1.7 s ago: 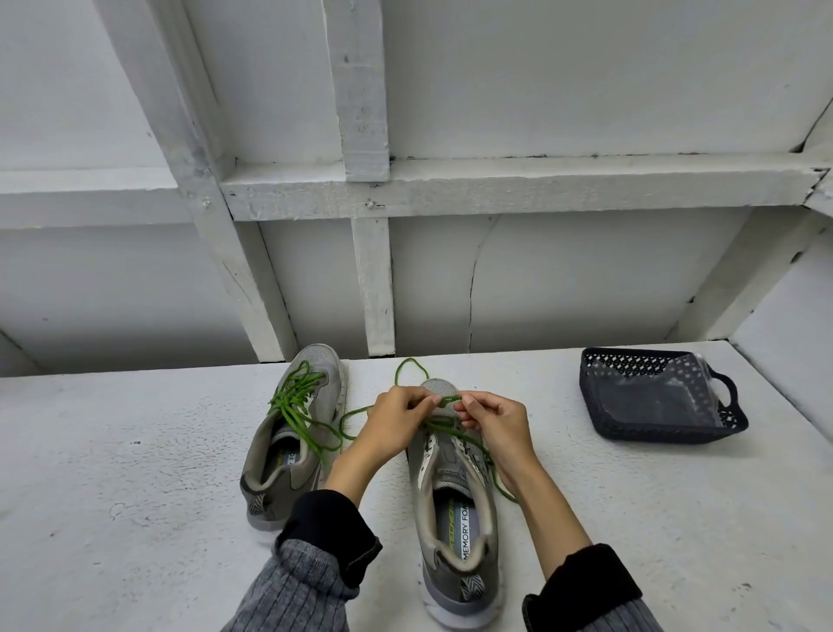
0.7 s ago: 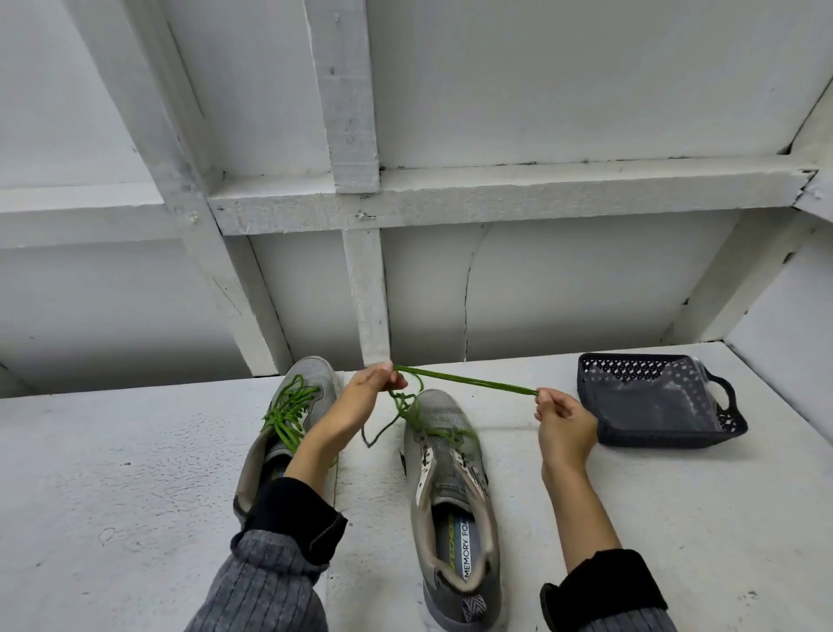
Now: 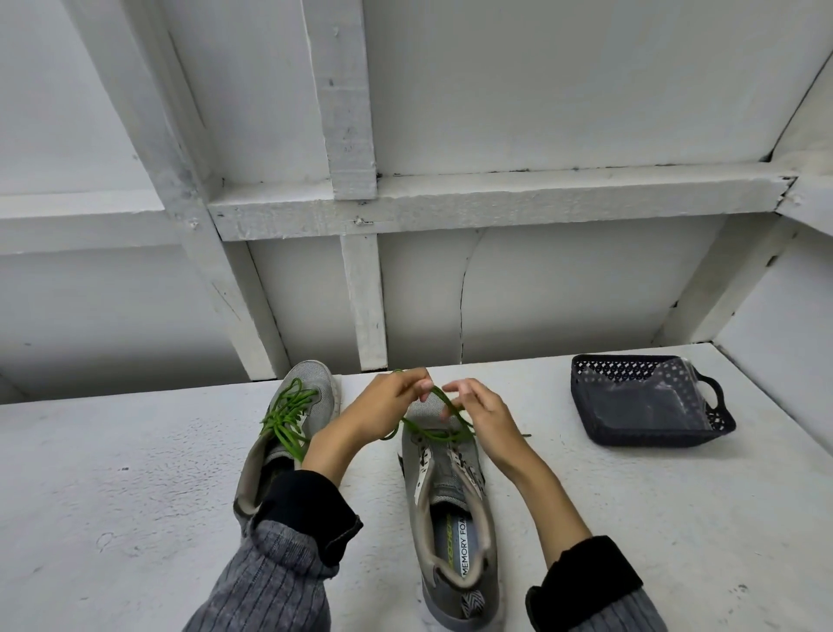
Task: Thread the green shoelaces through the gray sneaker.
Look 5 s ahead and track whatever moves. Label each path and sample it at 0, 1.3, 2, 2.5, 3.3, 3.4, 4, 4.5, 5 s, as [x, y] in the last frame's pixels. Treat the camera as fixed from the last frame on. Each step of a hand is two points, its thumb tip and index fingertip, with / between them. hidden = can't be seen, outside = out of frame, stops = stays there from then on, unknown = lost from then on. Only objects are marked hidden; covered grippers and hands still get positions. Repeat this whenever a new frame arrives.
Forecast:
green shoelace: [440, 412] [450, 393] [431, 404] [465, 404] [454, 401] [454, 399] [468, 383] [477, 414] [466, 373]
left hand: [431, 380]/[421, 401] [407, 383]/[406, 404] [367, 384]/[360, 379] [481, 376]/[493, 383] [425, 371]/[415, 393] [439, 375]/[429, 398] [422, 362]/[416, 386] [443, 369]/[438, 396] [459, 436]/[391, 386]
right hand: [460, 383]/[441, 391] [569, 373]/[572, 376] [522, 366]/[512, 383] [502, 359]/[502, 386] [511, 391]/[508, 379] [481, 372]/[468, 368] [522, 389]/[512, 396] [464, 374]/[462, 400] [479, 313]/[476, 337]

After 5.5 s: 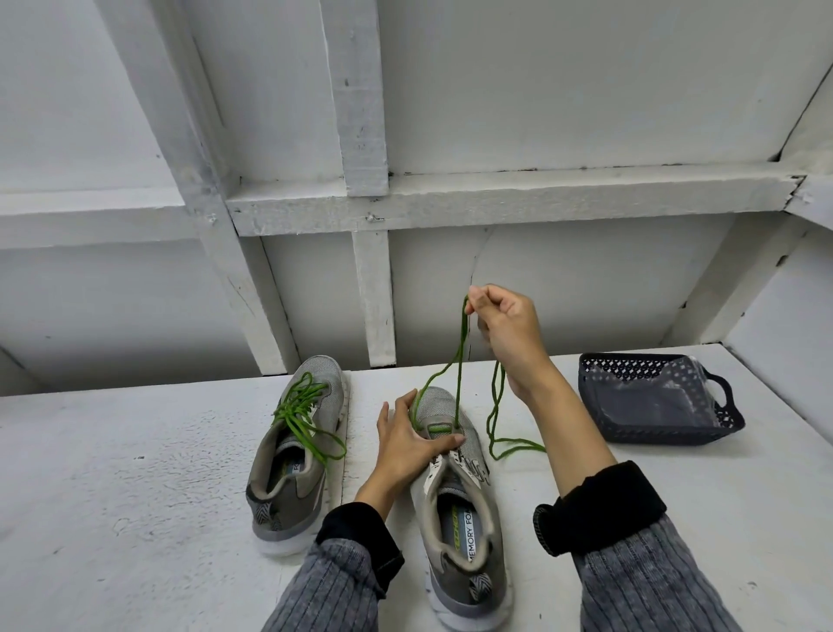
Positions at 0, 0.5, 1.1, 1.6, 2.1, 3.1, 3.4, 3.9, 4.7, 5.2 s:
green shoelace: [465, 358] [469, 347] [467, 349] [465, 376] [455, 367] [460, 362] [465, 361] [474, 406] [484, 399] [492, 395]
left hand: [460, 435]/[416, 391] [455, 416]/[432, 384] [457, 336]/[465, 318] [456, 335]/[461, 345] [446, 298]/[453, 297] [451, 287]/[457, 280] [463, 286]/[461, 281] [417, 316]/[418, 326] [434, 356]/[444, 364] [400, 356]/[392, 331]
right hand: [473, 285]/[470, 312] [490, 270]/[483, 296] [479, 282]/[482, 309] [478, 326]/[480, 342] [458, 424]/[454, 411] [465, 420]/[465, 418] [462, 421]/[465, 420] [530, 375]/[524, 377] [463, 382]/[458, 384] [496, 366]/[490, 374]

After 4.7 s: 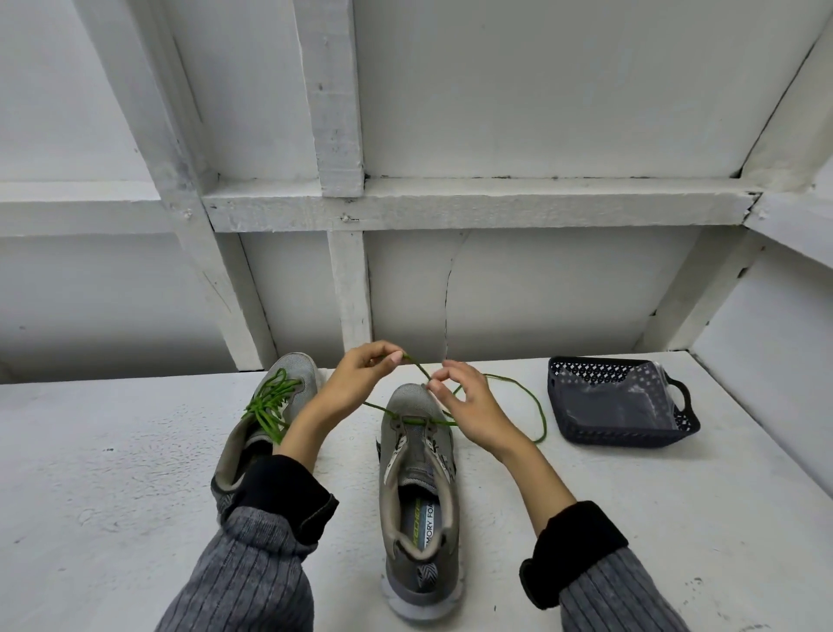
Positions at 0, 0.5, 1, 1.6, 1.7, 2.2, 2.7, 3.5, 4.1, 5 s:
green shoelace: [449, 397] [458, 393] [437, 383] [431, 385] [431, 386] [436, 400] [437, 409] [440, 420] stops
left hand: [402, 354]/[411, 362] [371, 354]/[364, 329] [313, 337]/[328, 342] [358, 351]/[368, 364] [329, 343]/[342, 353] [422, 399]/[429, 389] [415, 401]/[420, 405] [419, 426]/[421, 426] [426, 422]/[427, 419] [415, 428]/[365, 417]
right hand: [430, 381]/[425, 383] [462, 366]/[456, 373] [462, 374]/[457, 389] [445, 383]/[447, 388] [451, 388]/[445, 390] [443, 393]/[434, 391] [434, 401]/[434, 401] [446, 436]/[434, 436] [437, 426]/[434, 429] [451, 439]/[447, 431]

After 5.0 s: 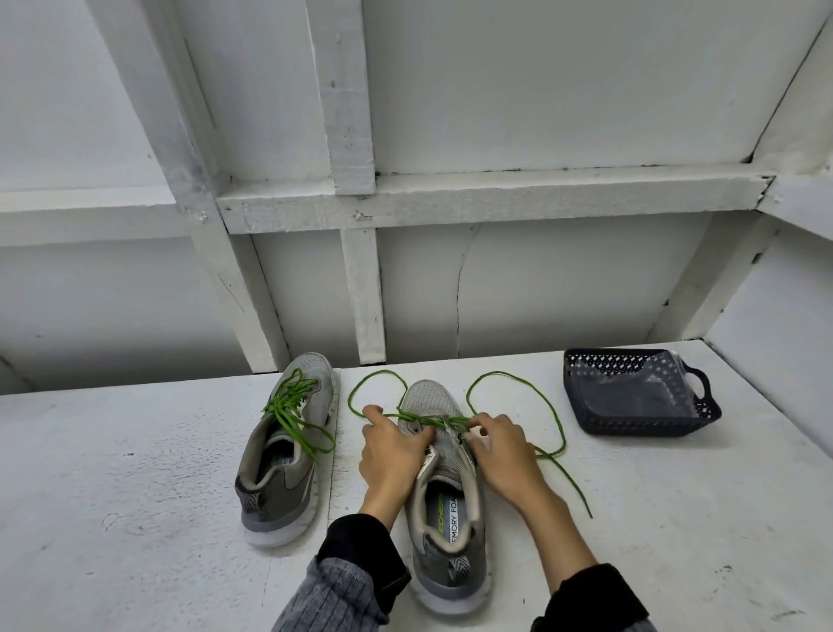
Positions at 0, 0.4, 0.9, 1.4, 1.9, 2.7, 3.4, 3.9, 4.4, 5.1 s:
green shoelace: [462, 420] [461, 411] [477, 408] [459, 412] [460, 413] [476, 418] [483, 437] [479, 427] [478, 426] [469, 419]
left hand: [434, 423]/[383, 414] [422, 417]/[380, 399] [420, 415]/[354, 398] [420, 414]/[398, 410] [432, 408]/[407, 404] [416, 419]/[402, 398] [418, 420]/[403, 397] [417, 421]/[404, 396] [413, 407]/[409, 392] [440, 387]/[442, 399]
right hand: [470, 433]/[466, 426] [450, 417]/[447, 418] [533, 340]/[531, 349] [460, 415]/[459, 403] [464, 378]/[462, 383] [475, 407]/[474, 415] [479, 450]/[483, 470] [485, 421]/[481, 417] [470, 379]/[461, 383] [456, 368]/[456, 373]

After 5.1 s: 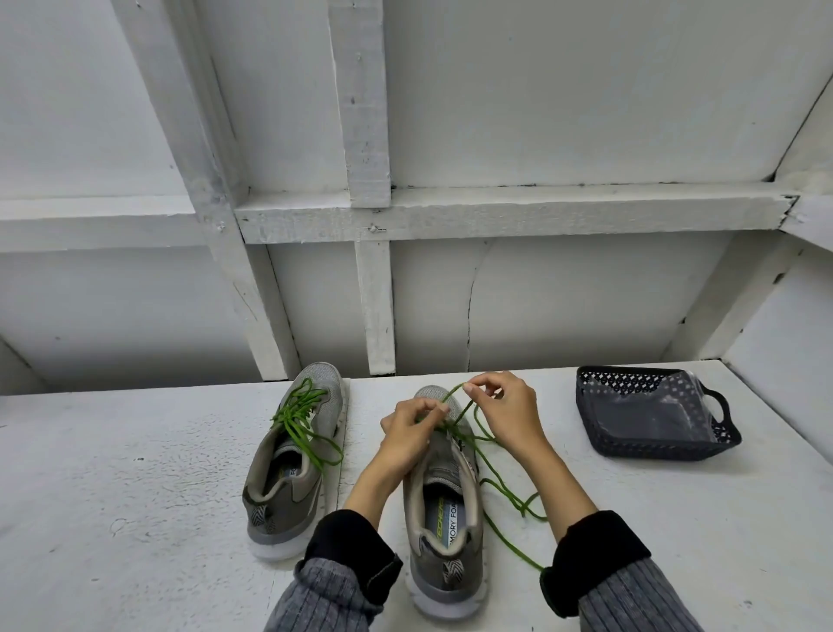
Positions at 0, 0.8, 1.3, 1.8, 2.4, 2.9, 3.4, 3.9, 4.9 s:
left hand: [450, 402]/[452, 415] [425, 375]/[423, 404] [370, 350]/[371, 378] [425, 392]/[418, 394] [425, 396]/[424, 402] [401, 392]/[414, 395] [427, 412]/[425, 417] [432, 424]/[415, 427] [399, 436]/[411, 433]
right hand: [467, 383]/[467, 388] [445, 395]/[435, 395] [564, 413]/[546, 421] [467, 408]/[461, 377] [462, 397]/[450, 396] [510, 379]/[497, 400] [453, 407]/[448, 373] [452, 418]/[451, 418] [427, 431]/[427, 431]

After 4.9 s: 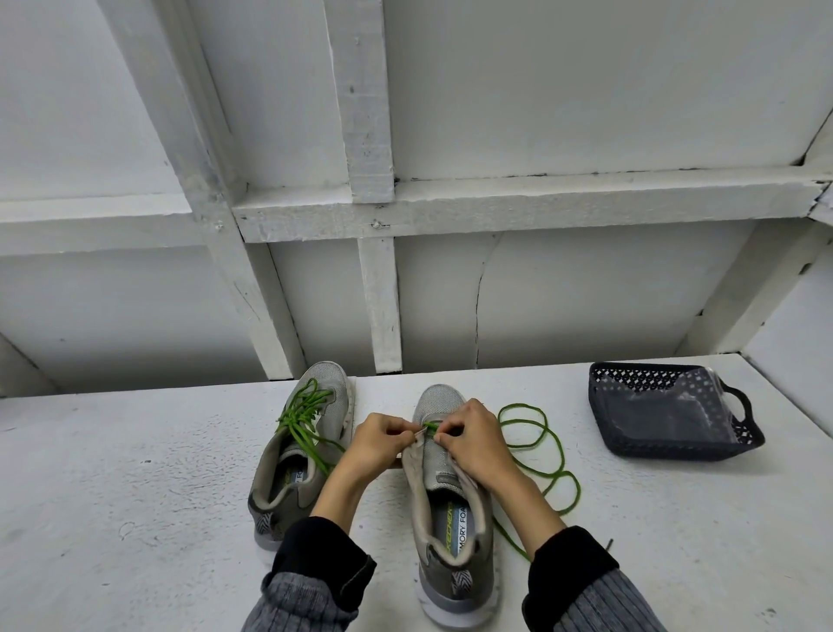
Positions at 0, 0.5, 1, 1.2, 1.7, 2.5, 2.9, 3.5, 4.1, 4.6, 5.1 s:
green shoelace: [501, 443] [498, 442] [481, 433] [464, 433] [460, 434] [455, 433] stops
left hand: [406, 437]/[418, 433] [409, 434]/[421, 433] [364, 403]/[372, 400] [331, 367]/[336, 364] [383, 392]/[402, 412] [387, 393]/[400, 414] [396, 401]/[392, 400] [382, 397]/[398, 413] [414, 425]/[416, 415] [413, 417]/[415, 439] [403, 422]/[409, 455]
right hand: [435, 432]/[435, 433] [430, 429]/[431, 431] [445, 440]/[462, 429] [445, 457]/[463, 441] [457, 449]/[463, 449] [459, 450]/[464, 451] [458, 452]/[464, 454] [459, 449]/[465, 453] [470, 423]/[470, 450] [481, 434]/[477, 437] [482, 428]/[484, 430]

